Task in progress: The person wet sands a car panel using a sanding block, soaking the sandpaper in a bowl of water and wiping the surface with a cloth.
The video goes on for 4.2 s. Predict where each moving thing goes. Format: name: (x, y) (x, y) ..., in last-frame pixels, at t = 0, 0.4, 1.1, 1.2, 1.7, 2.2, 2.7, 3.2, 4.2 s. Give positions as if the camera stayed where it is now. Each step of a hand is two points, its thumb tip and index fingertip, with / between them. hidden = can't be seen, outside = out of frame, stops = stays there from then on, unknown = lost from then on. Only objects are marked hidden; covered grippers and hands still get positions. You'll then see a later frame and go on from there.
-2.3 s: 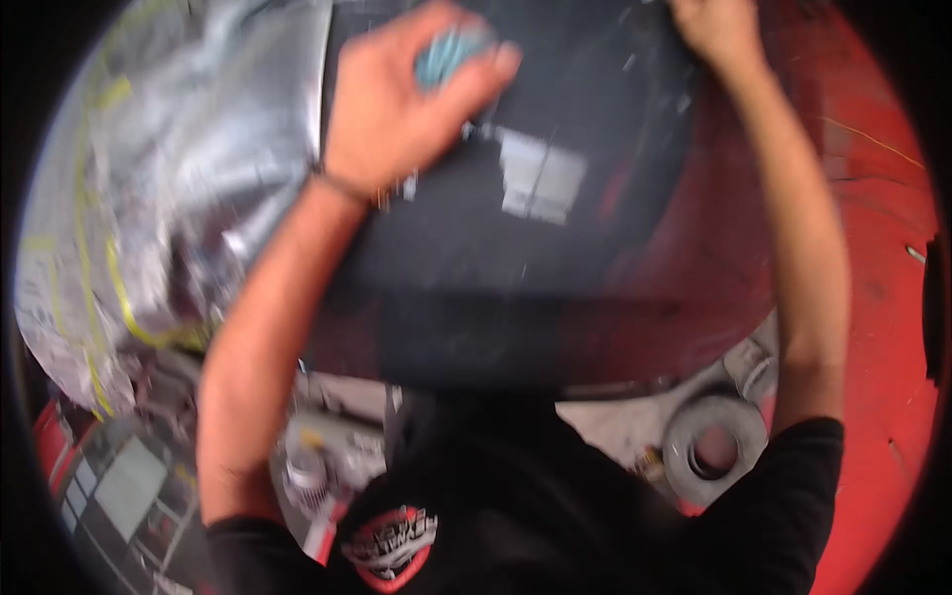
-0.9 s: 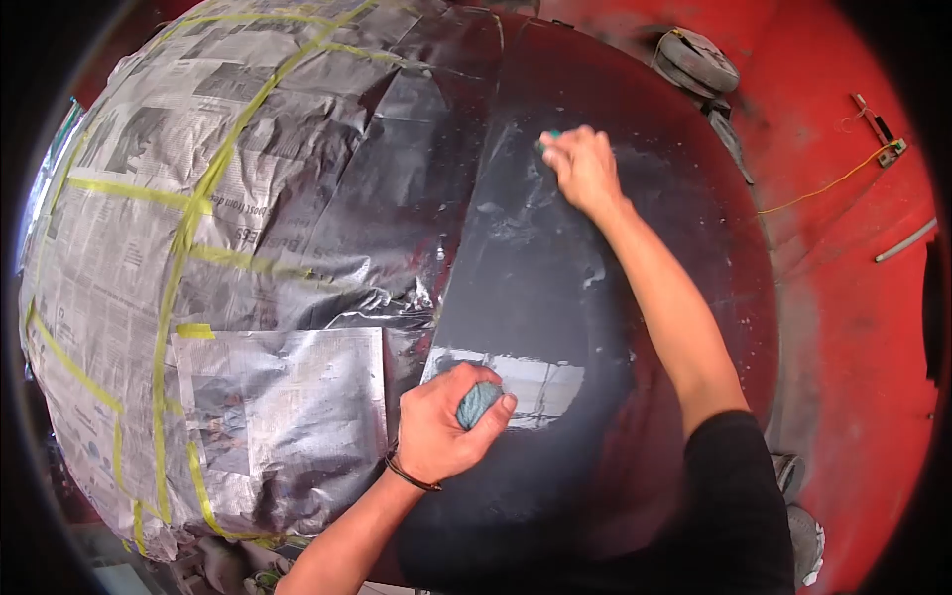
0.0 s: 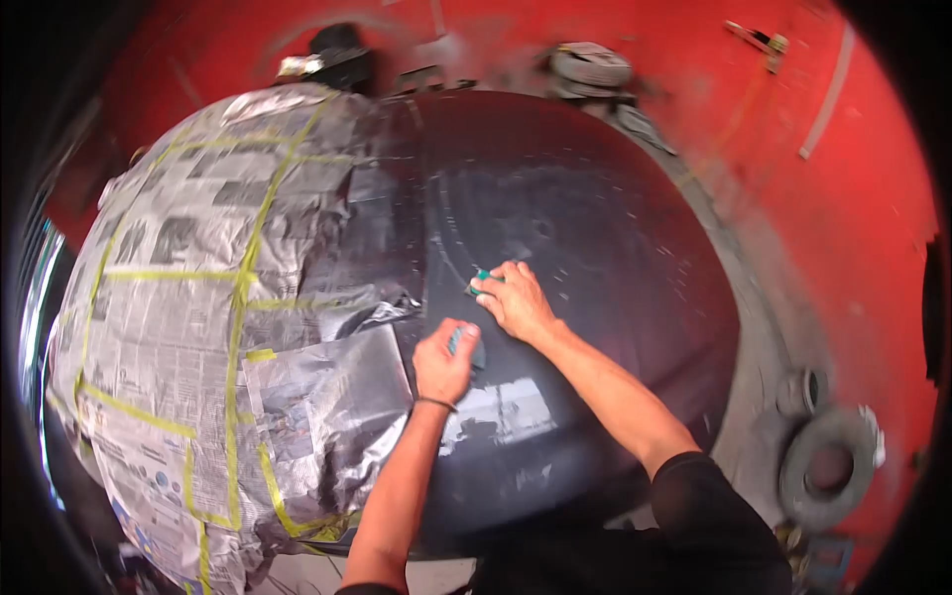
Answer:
light blue cloth: (467, 348) (517, 389) (510, 400) stops
green sanding block with sandpaper: (480, 283) (641, 525) (663, 534) (655, 536) (615, 527) (681, 491) (618, 492) (588, 484) (606, 349)
left hand: (476, 330)/(468, 332) (534, 404)/(534, 374) (618, 537)/(625, 527) (604, 538)/(615, 531) (594, 512)/(629, 483) (657, 498)/(673, 456) (594, 485)/(599, 450) (567, 491)/(575, 452) (541, 408)/(525, 375)
right hand: (483, 295)/(478, 279) (651, 521)/(656, 502) (667, 545)/(685, 493) (650, 550)/(674, 500) (623, 562)/(627, 544) (675, 514)/(697, 490) (619, 521)/(634, 495) (582, 507)/(593, 482) (604, 360)/(604, 335)

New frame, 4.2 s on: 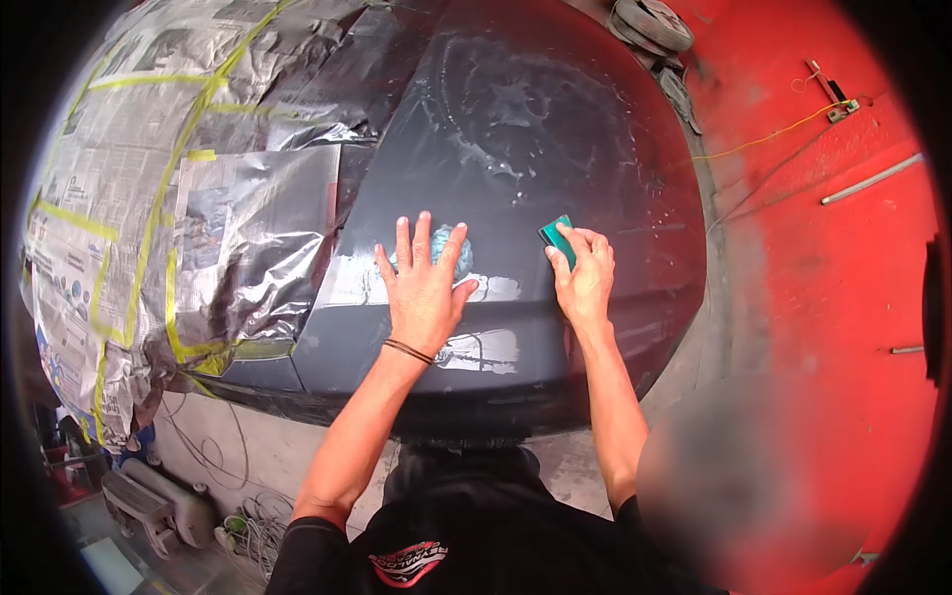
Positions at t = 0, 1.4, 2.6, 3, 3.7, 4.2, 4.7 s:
light blue cloth: (448, 251) (466, 130) (435, 142) (438, 142) stops
green sanding block with sandpaper: (559, 241) (590, 216) (594, 109) (561, 109) (512, 168) (502, 141) (506, 173)
left hand: (468, 273)/(460, 226) (469, 141)/(467, 118) (442, 146)/(444, 125) stops
right hand: (554, 252)/(562, 226) (587, 237)/(591, 218) (592, 118)/(592, 109) (563, 118)/(563, 107) (516, 188)/(511, 171) (504, 164)/(504, 145) (511, 195)/(506, 175)

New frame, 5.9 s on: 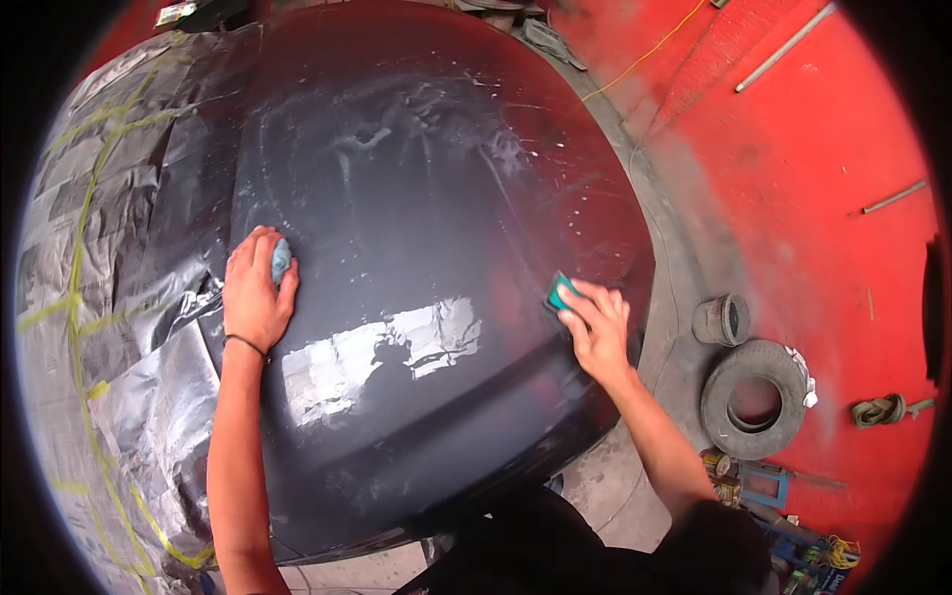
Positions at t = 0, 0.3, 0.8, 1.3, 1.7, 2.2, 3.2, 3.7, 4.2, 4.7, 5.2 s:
light blue cloth: (278, 260) (277, 262) (278, 264) (279, 263) (279, 263) (280, 264) (277, 256) (250, 497) (251, 504) (254, 512) (263, 511)
green sanding block with sandpaper: (561, 295) (534, 169) (468, 91) (439, 80) (415, 75) (365, 89) (267, 171) (247, 185) (251, 138) (246, 151) (227, 248)
left hand: (287, 265)/(276, 236) (288, 268)/(278, 240) (288, 272)/(279, 245) (285, 265)/(279, 238) (284, 266)/(278, 238) (288, 269)/(278, 241) (282, 271)/(270, 235) (264, 486)/(236, 467) (269, 496)/(240, 475) (270, 506)/(243, 484) (277, 507)/(247, 480)
right hand: (567, 311)/(561, 286) (540, 187)/(536, 169) (474, 95)/(472, 85) (444, 90)/(441, 80) (420, 83)/(418, 75) (371, 97)/(367, 85) (280, 182)/(264, 175) (256, 201)/(246, 188) (254, 145)/(252, 132) (244, 162)/(248, 146) (217, 260)/(232, 244)

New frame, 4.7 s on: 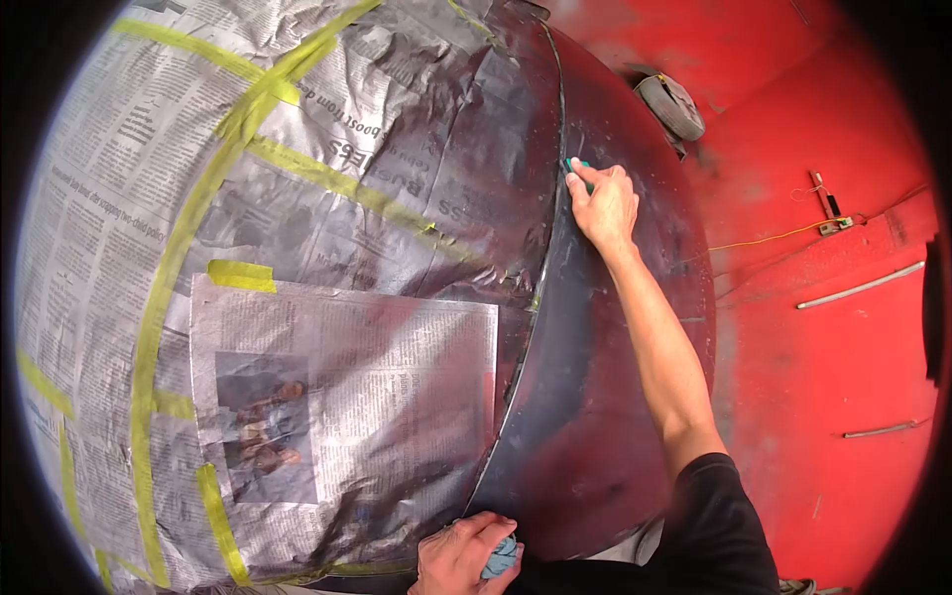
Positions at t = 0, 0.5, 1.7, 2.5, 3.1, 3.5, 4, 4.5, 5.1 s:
light blue cloth: (500, 556) (503, 553) (663, 588) (747, 408) outside (260, 560) (270, 530) (256, 522) (246, 505)
green sanding block with sandpaper: (574, 168) (566, 262) (543, 385) (544, 406) (503, 489) (492, 505) (512, 514) (578, 495) (526, 515)
left hand: (521, 548)/(513, 525) (522, 549)/(514, 520) (647, 591)/(671, 574) (782, 434)/(754, 425) outside (277, 544)/(257, 539) (290, 519)/(265, 513) (286, 507)/(254, 495) (274, 490)/(247, 479)
right hand: (570, 177)/(574, 163) (550, 264)/(562, 259) (530, 394)/(542, 366) (530, 425)/(536, 398) (498, 508)/(493, 488) (487, 524)/(478, 507) (508, 530)/(496, 520) (573, 503)/(562, 511) (533, 519)/(518, 536)

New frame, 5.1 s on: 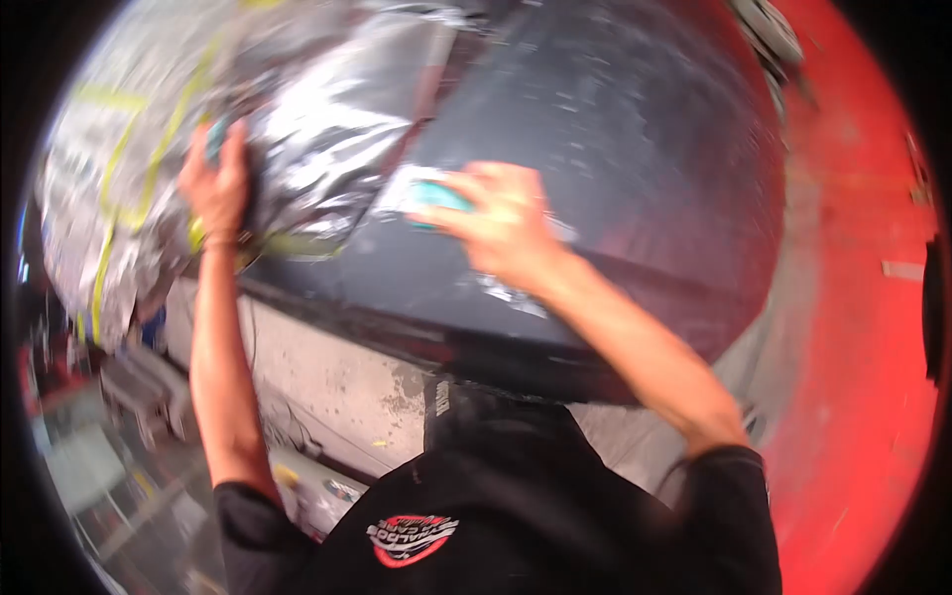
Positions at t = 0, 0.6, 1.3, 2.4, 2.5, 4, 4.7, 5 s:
light blue cloth: (217, 140) (204, 141) (213, 143) (218, 151) (218, 149) (269, 157) (269, 157) hidden
green sanding block with sandpaper: (439, 201) (629, 230) (823, 225) (687, 242) (705, 205) (650, 220) (643, 122) (639, 37)
left hand: (238, 125)/(227, 127) (226, 130)/(199, 126) (233, 125)/(211, 122) (236, 133)/(220, 131) (235, 134)/(221, 132) (635, 237)/(663, 214) (624, 120)/(657, 112) (628, 41)/(640, 35)
right hand: (459, 225)/(419, 215) (621, 250)/(621, 231) (802, 226)/(819, 220) (684, 254)/(694, 232) (695, 231)/(702, 211) (744, 287)/(751, 281) (734, 296)/(749, 284) (736, 296)/(748, 284)

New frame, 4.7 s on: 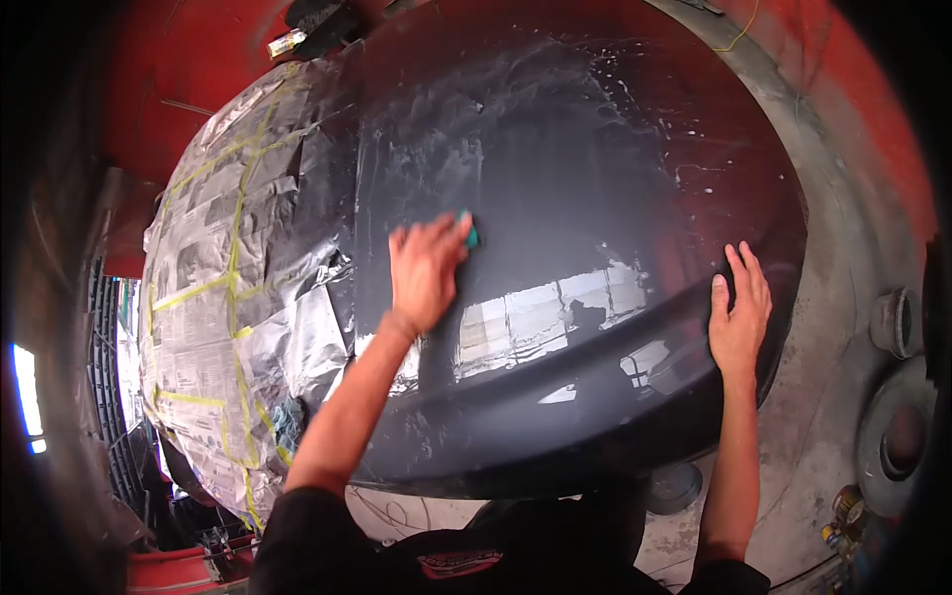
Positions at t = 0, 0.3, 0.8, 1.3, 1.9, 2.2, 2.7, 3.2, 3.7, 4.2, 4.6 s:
green sanding block with sandpaper: (467, 232) (432, 143) (379, 137) (391, 131) (431, 108) (448, 103) (491, 89) (540, 82) (614, 126) (658, 210) (651, 256)
left hand: (454, 246)/(466, 213) (428, 158)/(433, 140) (379, 145)/(380, 133) (389, 143)/(391, 127) (427, 112)/(432, 97) (443, 114)/(449, 97) (485, 99)/(491, 82) (533, 95)/(542, 78) (598, 131)/(616, 121) (638, 222)/(665, 204) (634, 272)/(660, 252)

